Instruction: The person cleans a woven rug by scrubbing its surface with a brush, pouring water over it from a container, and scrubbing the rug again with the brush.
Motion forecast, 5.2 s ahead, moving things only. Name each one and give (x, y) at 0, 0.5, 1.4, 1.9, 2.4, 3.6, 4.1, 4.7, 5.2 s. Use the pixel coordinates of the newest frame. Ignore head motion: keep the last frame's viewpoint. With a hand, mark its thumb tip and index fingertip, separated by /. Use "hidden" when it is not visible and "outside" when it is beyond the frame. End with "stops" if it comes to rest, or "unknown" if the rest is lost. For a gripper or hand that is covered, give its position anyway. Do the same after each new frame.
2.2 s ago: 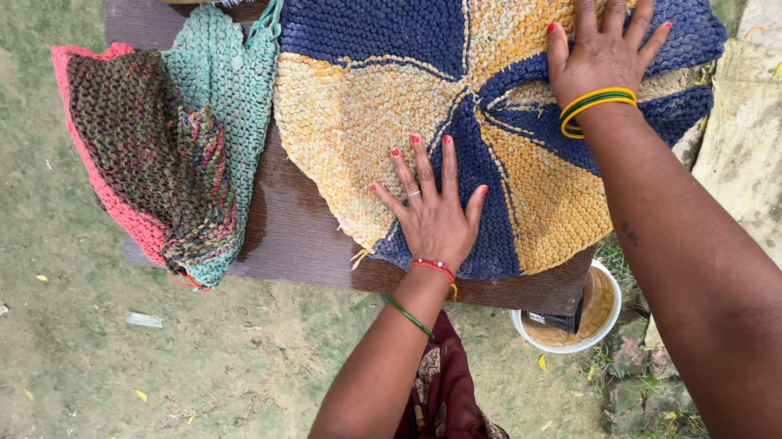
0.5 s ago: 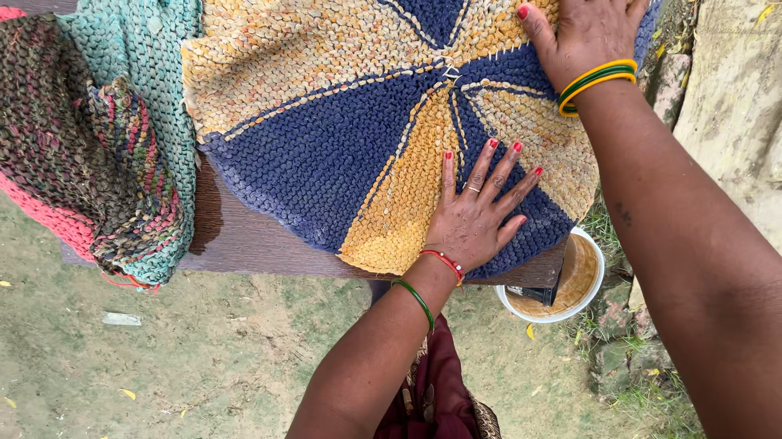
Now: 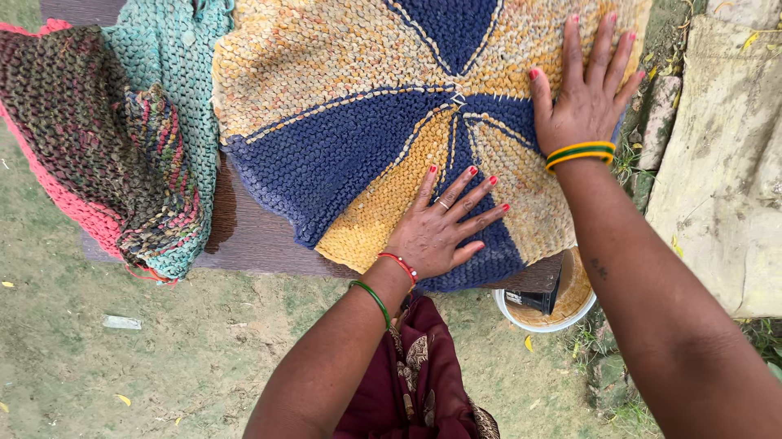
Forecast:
round blue and yellow woven rug: (458, 100) (453, 107) (435, 93) (433, 80) (417, 64) (460, 106) (465, 98) (463, 82) (459, 77)
oval wooden scrub brush: hidden outside outside outside outside (574, 45) (502, 85) outside outside
left hand: (484, 247)/(507, 207) (413, 107)/(386, 42) (378, 67)/outside (372, 57)/outside (366, 56)/(333, 3) (423, 63)/outside (471, 109)/(412, 19) (471, 96)/(422, 15) (465, 93)/(418, 12)
right hand: (535, 72)/(574, 21) (527, 107)/(569, 62) (335, 8)/outside outside outside (537, 77)/outside (479, 102)/(512, 18) outside outside

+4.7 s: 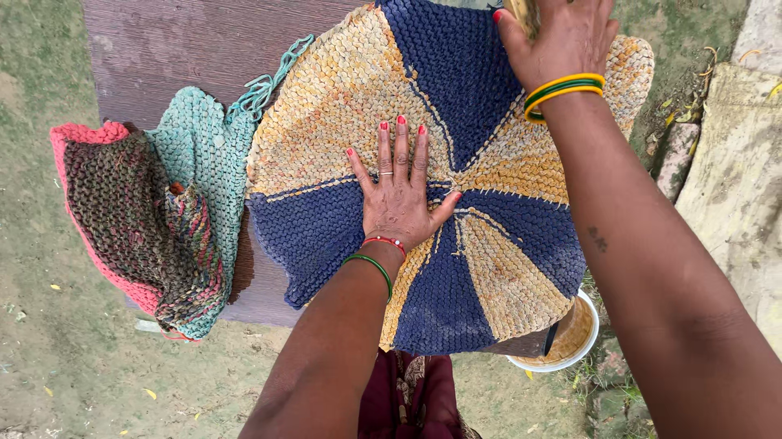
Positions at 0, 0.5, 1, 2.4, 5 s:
round blue and yellow woven rug: (452, 185) (449, 182) (455, 186) (420, 218) (408, 197)
oval wooden scrub brush: (533, 6) (523, 29) (548, 126) (579, 118) (348, 131)
left hand: (459, 194)/(420, 127) (454, 191)/(417, 125) (461, 193)/(449, 133) (472, 257)/(454, 195) (457, 255)/(442, 203)
right hand: (500, 31)/outside (498, 66)/(517, 4) (510, 157)/(541, 105) (545, 153)/(569, 106) (356, 181)/(331, 145)

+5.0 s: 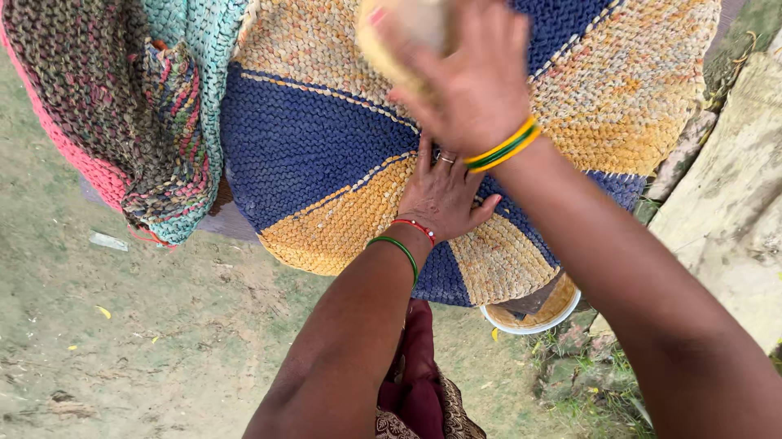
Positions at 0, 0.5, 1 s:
round blue and yellow woven rug: (450, 137) (439, 144) (443, 153)
oval wooden scrub brush: (409, 37) (527, 29) (628, 23)
left hand: (492, 208)/(485, 149) (492, 200)/(491, 130) (484, 220)/(497, 156)

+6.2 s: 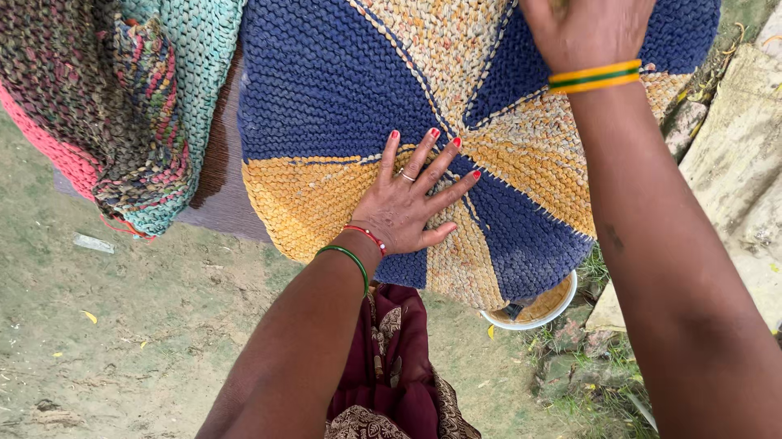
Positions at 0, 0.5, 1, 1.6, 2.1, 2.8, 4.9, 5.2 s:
round blue and yellow woven rug: (459, 137) (456, 141) (454, 137) (455, 135) (447, 123) (354, 123) (370, 112) (363, 120)
oval wooden scrub brush: hidden hidden (614, 91) (624, 77) (621, 104) (554, 203) (620, 83) (574, 165)
left hand: (456, 226)/(478, 172) (456, 224)/(477, 174) (454, 225)/(476, 174) (455, 220)/(478, 168) (486, 196)/(515, 141) (494, 228)/(497, 157) (483, 247)/(485, 199) (483, 227)/(474, 177)

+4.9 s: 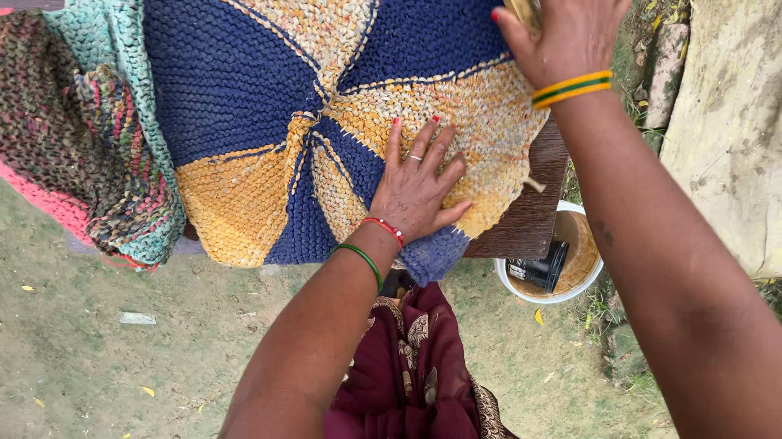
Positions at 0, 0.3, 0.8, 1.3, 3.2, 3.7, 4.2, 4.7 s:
round blue and yellow woven rug: (323, 112) (316, 120) (320, 124) (322, 129) (321, 119) (313, 137) (329, 114) (331, 119)
oval wooden scrub brush: (533, 7) (518, 95) (490, 75) outside outside (510, 37) (531, 115) (529, 117)
left hand: (467, 204)/(454, 159) (458, 183)/(434, 141) (484, 158)/(442, 83) (484, 150)/(448, 86) (470, 160)/(456, 109) (291, 164)/(245, 129) (375, 150)/(376, 113) (412, 219)/(404, 199)
right hand: (513, 39)/outside (478, 123)/(507, 62) (457, 115)/(474, 46) outside outside (478, 78)/(495, 9) (493, 138)/(529, 85) (489, 136)/(523, 83)

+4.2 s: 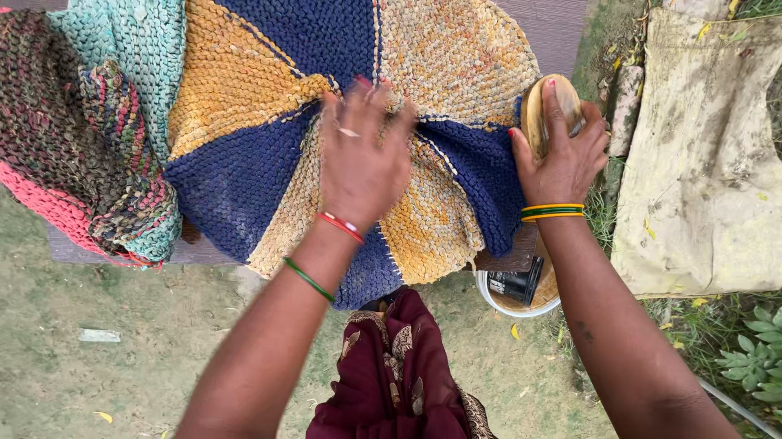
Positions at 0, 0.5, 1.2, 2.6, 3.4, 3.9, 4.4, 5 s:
round blue and yellow woven rug: (360, 112) (360, 118) (368, 120) (368, 125) (368, 120) (363, 127) (355, 116) (390, 130)
oval wooden scrub brush: (552, 116) (550, 118) (511, 136) hidden outside (458, 3) (486, 24) (542, 155)
left hand: (404, 148)/(407, 111) (438, 217)/(429, 197) (491, 187)/(450, 101) (483, 178)/(453, 109) (481, 178)/(454, 110) (476, 176)/(445, 111) (350, 184)/(295, 148) (331, 150)/(330, 75)
right hand: (513, 139)/(551, 88) (509, 137)/(546, 86) (473, 164)/(495, 110) unknown

